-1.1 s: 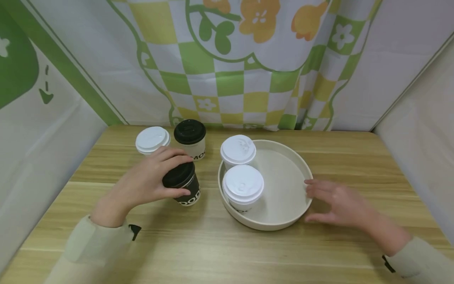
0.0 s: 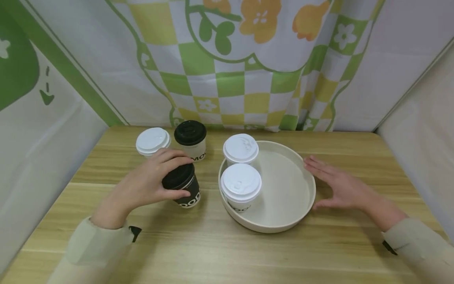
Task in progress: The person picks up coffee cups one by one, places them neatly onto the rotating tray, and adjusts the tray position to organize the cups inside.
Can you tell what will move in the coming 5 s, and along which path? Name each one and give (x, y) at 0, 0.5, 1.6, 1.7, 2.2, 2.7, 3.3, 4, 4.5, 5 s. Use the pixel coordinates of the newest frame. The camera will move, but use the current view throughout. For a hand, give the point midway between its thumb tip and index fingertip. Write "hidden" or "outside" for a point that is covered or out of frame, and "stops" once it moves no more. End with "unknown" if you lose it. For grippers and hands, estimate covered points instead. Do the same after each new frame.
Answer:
black cup with black lid: (182, 185) (184, 185) (184, 187) (183, 187) (182, 188) (184, 188) (186, 188) (194, 188) (206, 191) (227, 190)
white cup with white lid: (241, 155) (243, 153) (255, 147) (255, 147) (255, 147) stops
white cup with white lid: (241, 188) (239, 185) (234, 170) (233, 169) (234, 170) (234, 168) stops
right hand: (300, 186) (300, 188) (299, 206) (299, 206) (302, 190) (299, 192) (299, 194) stops

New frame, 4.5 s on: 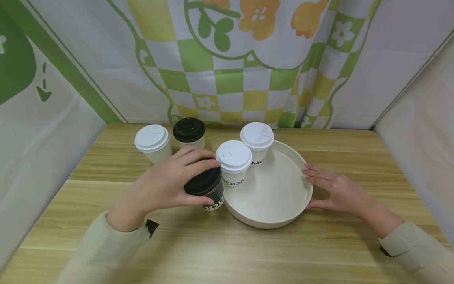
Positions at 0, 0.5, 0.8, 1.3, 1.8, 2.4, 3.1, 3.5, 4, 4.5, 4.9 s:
black cup with black lid: (206, 187) (226, 186) (236, 186) (247, 188) (251, 192) (255, 196) (257, 198) (257, 199) (254, 195) stops
left hand: (211, 183) (232, 185) (242, 186) (252, 188) (256, 193) (260, 200) (261, 203) (262, 204) (250, 183) (222, 165) (195, 151)

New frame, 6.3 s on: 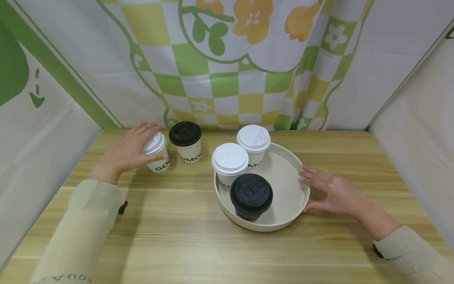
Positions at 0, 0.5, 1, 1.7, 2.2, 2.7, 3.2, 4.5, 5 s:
black cup with black lid: (251, 197) (251, 197) (251, 197) (251, 197) (251, 197) (251, 197) (248, 196) (242, 193) (240, 192)
white cup with white lid: (155, 151) (154, 152) (151, 156) (154, 164) (164, 170) (173, 175) (177, 179) stops
left hand: (161, 141) (159, 142) (156, 145) (160, 154) (170, 162) (180, 167) (185, 170) stops

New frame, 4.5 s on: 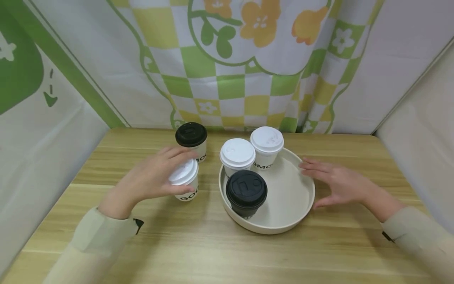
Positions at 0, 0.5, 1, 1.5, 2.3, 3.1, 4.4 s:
black cup with black lid: (246, 194) (245, 193) (242, 190) (239, 185) (236, 182) (236, 180) (235, 169)
white cup with white lid: (266, 148) (267, 147) (271, 148) (276, 148) (279, 150) (281, 151) (290, 156)
white cup with white lid: (238, 160) (238, 159) (240, 156) (244, 152) (246, 150) (248, 149) (257, 147)
right hand: (298, 189) (298, 191) (299, 196) (298, 201) (303, 193) (301, 192) (296, 204)

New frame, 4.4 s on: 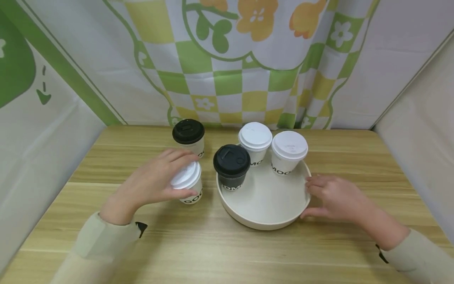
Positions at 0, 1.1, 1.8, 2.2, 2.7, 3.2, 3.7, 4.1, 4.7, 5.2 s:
white cup with white lid: (187, 182) (199, 185) (206, 187) (220, 185) (241, 191) (252, 196) stops
left hand: (194, 175) (204, 180) (213, 184) (226, 183) (247, 191) (258, 197) (258, 198) (258, 200) stops

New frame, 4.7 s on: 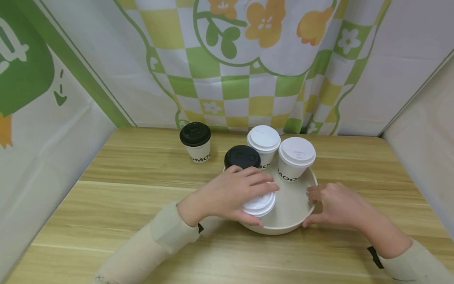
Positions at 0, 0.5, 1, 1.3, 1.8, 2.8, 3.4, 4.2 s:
white cup with black lid: (196, 142) (196, 142) (196, 142) (196, 142) (196, 142) (199, 143) (199, 145) (190, 150)
left hand: (263, 205) (262, 205) (249, 187) (220, 153) (193, 129) (201, 135) (201, 137) (194, 142)

